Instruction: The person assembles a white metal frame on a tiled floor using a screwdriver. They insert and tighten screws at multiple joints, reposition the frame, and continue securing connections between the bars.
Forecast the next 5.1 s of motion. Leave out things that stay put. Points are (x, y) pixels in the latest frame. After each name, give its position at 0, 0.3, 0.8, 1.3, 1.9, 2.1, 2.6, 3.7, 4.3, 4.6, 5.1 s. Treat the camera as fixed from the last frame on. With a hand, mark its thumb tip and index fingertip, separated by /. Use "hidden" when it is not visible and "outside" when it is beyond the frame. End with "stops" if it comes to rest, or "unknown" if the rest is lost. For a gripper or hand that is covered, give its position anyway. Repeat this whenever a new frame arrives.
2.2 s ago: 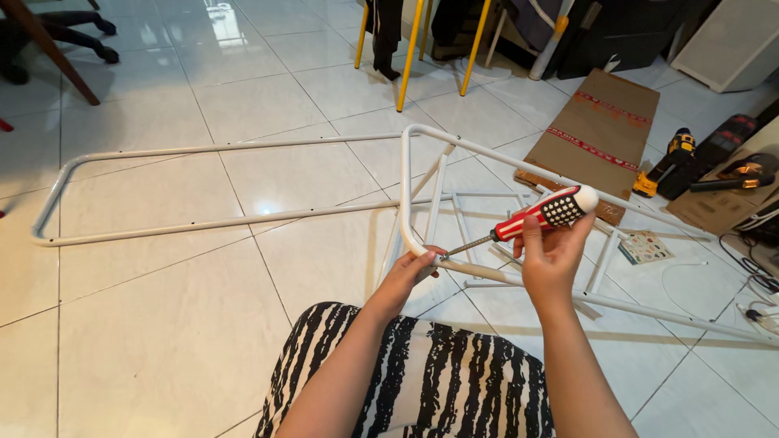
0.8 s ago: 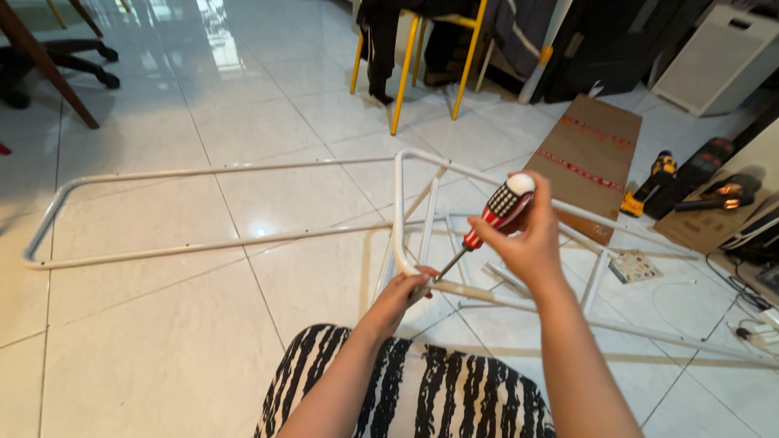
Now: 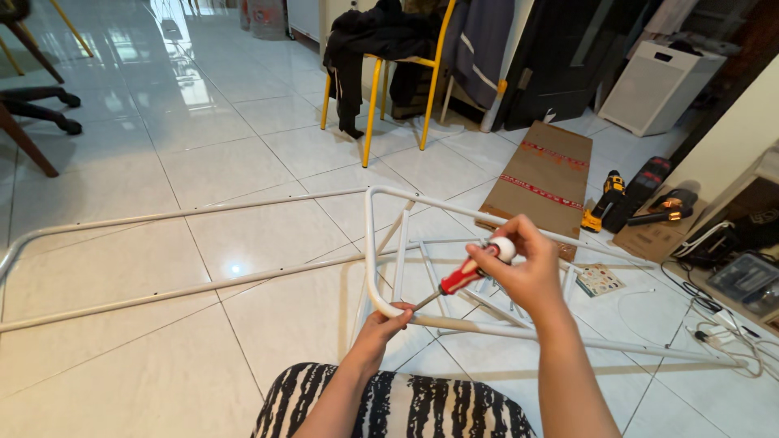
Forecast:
stars-and-stripes screwdriver: (466, 274) (469, 276) (451, 280) (438, 257) (437, 255) (437, 261) (425, 255) (425, 248) (432, 245) (424, 245) (425, 255)
white U-shaped tube frame with cross brace: (499, 220) (509, 220) (485, 221) (469, 214) (462, 205) (482, 211) (482, 209) (477, 210) stops
left hand: (410, 314)/(413, 311) (411, 315)/(417, 309) (399, 317)/(401, 305) (387, 301)/(395, 299) (385, 304)/(387, 300) (385, 305)/(387, 302) (389, 307)/(392, 308) stops
right hand: (474, 246)/(495, 243) (492, 236)/(486, 239) (467, 274)/(471, 255) (454, 256)/(451, 239) (438, 244)/(445, 211) (454, 264)/(447, 235) (434, 216)/(435, 210) (426, 250)/(429, 220) (464, 218)/(447, 198) (446, 229)/(444, 211) (436, 237)/(442, 206)

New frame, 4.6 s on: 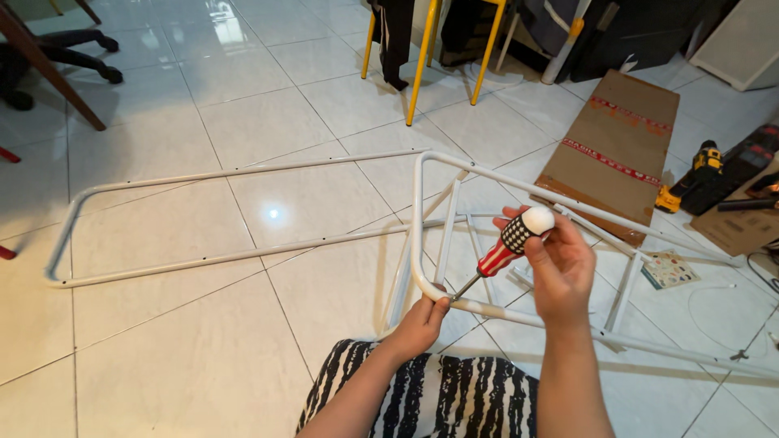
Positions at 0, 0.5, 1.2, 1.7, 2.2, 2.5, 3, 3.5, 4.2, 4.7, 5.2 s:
stars-and-stripes screwdriver: (502, 253) (504, 266) (523, 277) (516, 277) (512, 262) (518, 275) (519, 266) (512, 278) (525, 282) (516, 280) (516, 279)
white U-shaped tube frame with cross brace: (550, 196) (551, 199) (566, 204) (568, 199) (566, 200) (565, 200) (559, 201) stops
right hand: (533, 238)/(529, 213) (519, 246)/(530, 210) (555, 241)/(567, 232) (529, 281)/(541, 241) (521, 241)/(544, 215) (563, 272)/(554, 233) (532, 247)/(558, 223) (529, 266)/(553, 239) (574, 282)/(572, 240) (556, 273)/(562, 226) (529, 266)/(560, 243)

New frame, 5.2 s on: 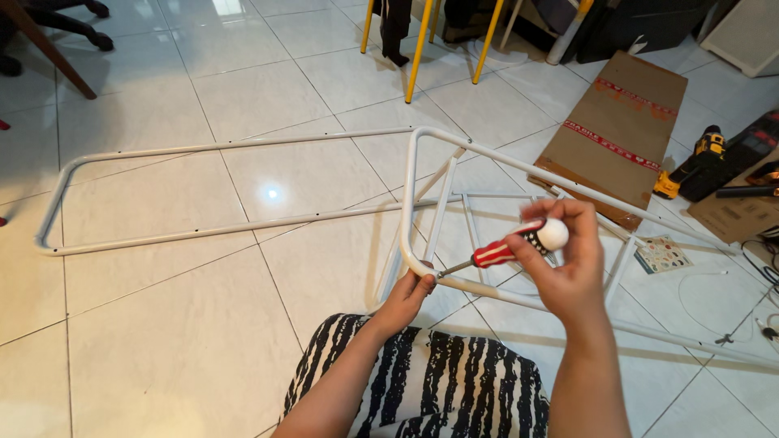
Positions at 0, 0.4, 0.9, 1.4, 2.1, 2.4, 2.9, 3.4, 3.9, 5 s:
stars-and-stripes screwdriver: (499, 252) (498, 248) (500, 246) (500, 258) (502, 254) (484, 255) (484, 242) (493, 253) (500, 259) (494, 246)
right hand: (513, 239)/(545, 216) (534, 257)/(538, 202) (522, 231)/(537, 193) (519, 237)/(550, 233) (533, 265)/(531, 225) (486, 235)/(525, 238) (518, 227)/(514, 197) (512, 223)/(539, 221) (535, 253)/(536, 219) (517, 236)/(527, 194)

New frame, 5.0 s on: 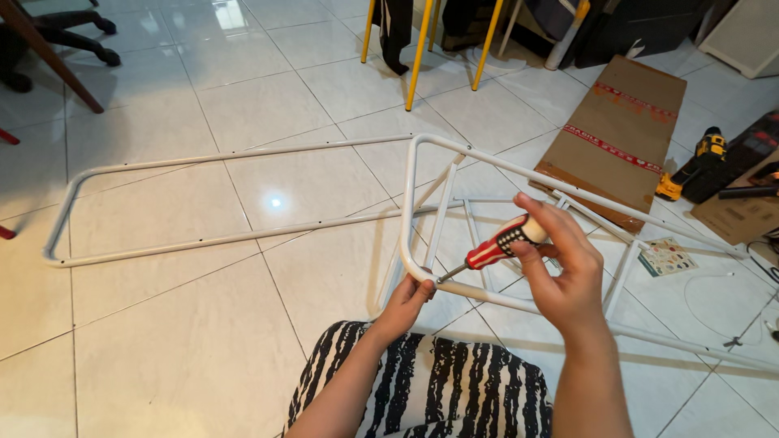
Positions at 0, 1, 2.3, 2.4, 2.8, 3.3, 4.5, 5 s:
left hand: (429, 281)/(433, 283) (429, 281)/(434, 280) (428, 280)/(432, 278) (427, 281)/(431, 278) (425, 277)/(430, 274) (428, 279)/(432, 275) (430, 257)/(437, 268) (425, 258)/(438, 272)
right hand: (515, 239)/(522, 198) (532, 254)/(527, 211) (515, 242)/(535, 234) (510, 232)/(527, 218) (547, 246)/(530, 212) (526, 221)/(540, 219) (561, 228)/(539, 200) (547, 221)/(536, 207)

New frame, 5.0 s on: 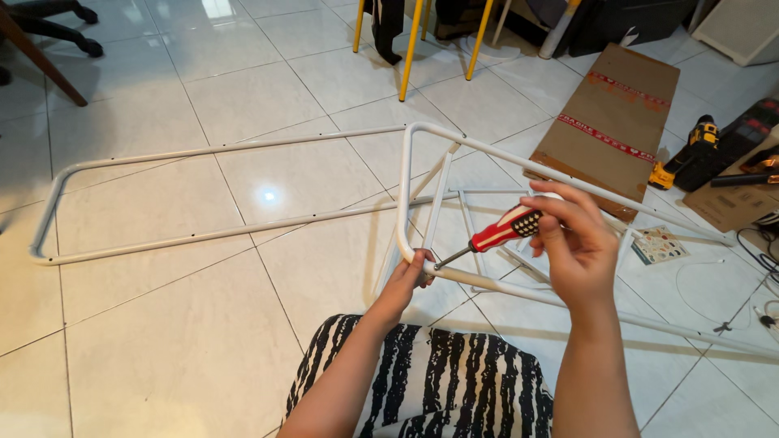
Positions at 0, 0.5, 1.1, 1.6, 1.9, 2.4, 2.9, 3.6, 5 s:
stars-and-stripes screwdriver: (497, 234) (495, 246) (494, 246) (486, 246) (485, 253) (491, 259) (482, 245) (476, 237) (489, 243)
right hand: (541, 213)/(530, 198) (520, 228)/(541, 208) (519, 237)/(537, 216) (517, 225)/(509, 210) (518, 246)/(516, 223) (521, 220)/(533, 215) (516, 228)/(509, 209) (492, 219)/(510, 200) (514, 232)/(521, 199)

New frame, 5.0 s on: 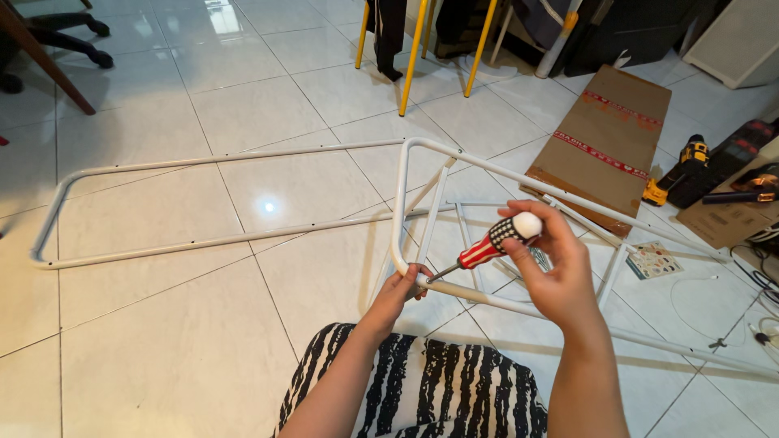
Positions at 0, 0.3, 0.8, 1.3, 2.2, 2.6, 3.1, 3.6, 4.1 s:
stars-and-stripes screwdriver: (482, 251) (487, 251) (599, 261) (585, 327) (509, 330) (530, 345) (531, 332) (539, 304) (582, 315)
white U-shaped tube frame with cross brace: (538, 186) (539, 186) (539, 184) (533, 186) (483, 195) (489, 200) (469, 205) stops
small white rectangular metal brace: (610, 276) (610, 276) (610, 276) (610, 276) (610, 276) (610, 276) (610, 276) (610, 276) (607, 258)
left hand: (414, 265)/(431, 282) (413, 263)/(430, 279) (417, 265)/(410, 258) (395, 225)/(390, 225) (294, 230)/(287, 225) (299, 239)/(279, 213) (426, 271)/(418, 241) (450, 303)/(458, 287) (462, 304)/(470, 301)
right hand: (507, 240)/(513, 208) (512, 238)/(524, 210) (661, 257)/(679, 244) (568, 329)/(568, 310) (497, 342)/(495, 329) (513, 356)/(509, 346) (518, 344)/(523, 335) (534, 308)/(536, 294) (545, 299)/(545, 295)

